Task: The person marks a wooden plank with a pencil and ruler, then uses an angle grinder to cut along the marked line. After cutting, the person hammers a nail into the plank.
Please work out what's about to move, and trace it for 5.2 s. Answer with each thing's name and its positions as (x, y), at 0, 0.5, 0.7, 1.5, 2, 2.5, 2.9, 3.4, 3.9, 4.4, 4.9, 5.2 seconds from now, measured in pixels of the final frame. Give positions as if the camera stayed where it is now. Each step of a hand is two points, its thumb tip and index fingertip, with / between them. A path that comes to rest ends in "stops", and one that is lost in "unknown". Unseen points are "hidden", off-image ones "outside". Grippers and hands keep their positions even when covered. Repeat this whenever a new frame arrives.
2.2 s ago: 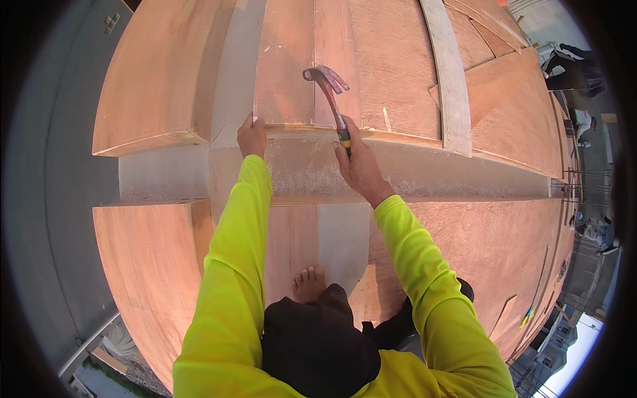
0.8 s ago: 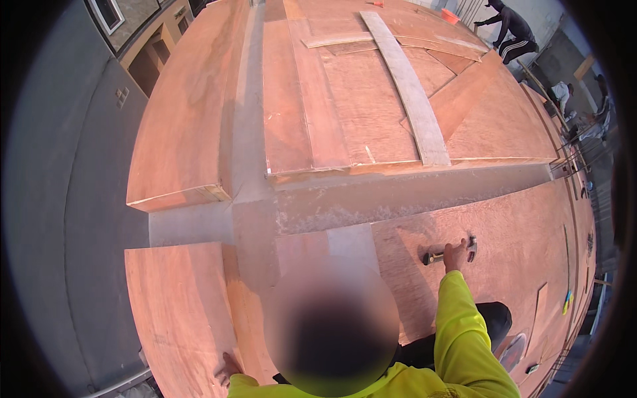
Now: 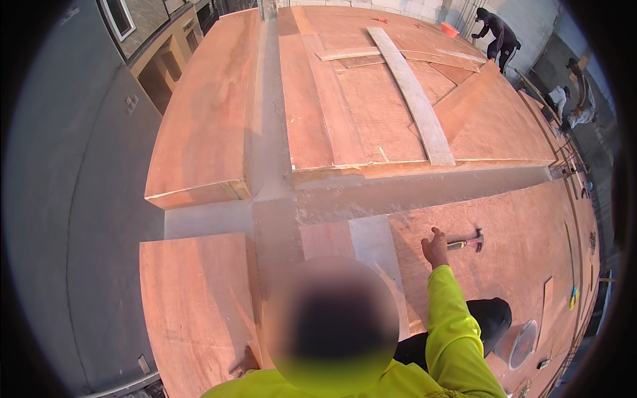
right hand: (425, 240)/(434, 227) (415, 252)/(421, 239) (414, 256)/(419, 242) (406, 219)/(408, 208) (513, 261)/(511, 249) (560, 186)/(543, 178) (549, 181)/(532, 176) (462, 106)/(441, 106) (165, 105)/(174, 119) (73, 182)/(78, 185) (89, 373)/(95, 377) unknown

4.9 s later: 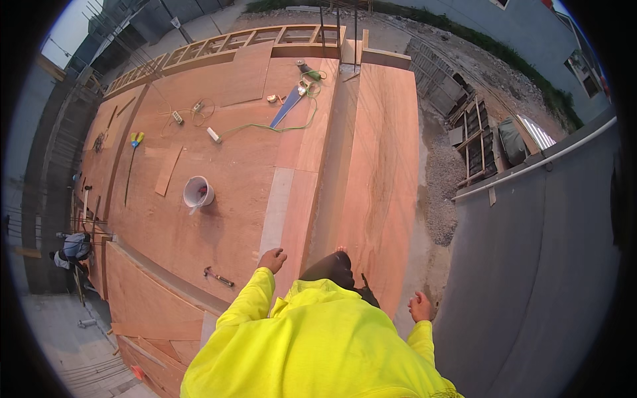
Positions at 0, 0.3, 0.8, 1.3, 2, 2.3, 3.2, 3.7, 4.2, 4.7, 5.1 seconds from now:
left hand: (283, 256)/(280, 250) (263, 257)/(260, 254) (281, 289)/(284, 291) (294, 299)/(296, 300) (288, 304)/(291, 304) (306, 303)/(307, 303) (335, 305)/(338, 305) (329, 305)/(332, 305) (319, 302)/(323, 302) (324, 293)/(329, 293) (329, 282)/(330, 283)
right hand: (412, 298)/(416, 291) (415, 263)/(417, 256) (410, 199)/(410, 192) (380, 187)/(378, 179) (307, 145)/(301, 140) (388, 96)/(345, 107) (362, 16)/(353, 28) (374, 83)/(357, 107) (297, 190)/(286, 193) (388, 162)/(387, 158) (360, 161)/(356, 157)

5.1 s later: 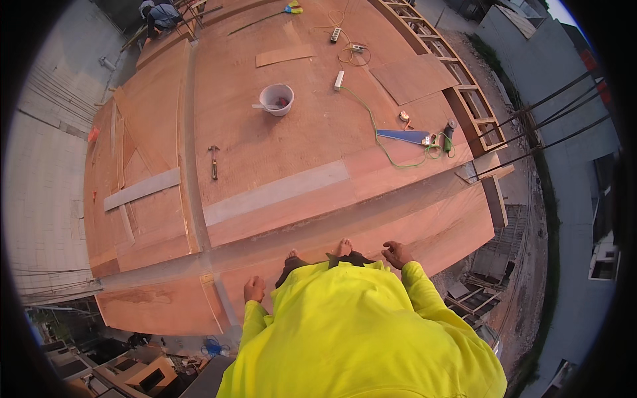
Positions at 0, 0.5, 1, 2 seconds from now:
left hand: (260, 277)/(260, 277) (254, 294)/(256, 299) (237, 262)/(239, 264) (243, 275)/(244, 278)
right hand: (383, 252)/(386, 244) (386, 254)/(389, 248) (384, 263)/(387, 257) (381, 279)/(387, 269)

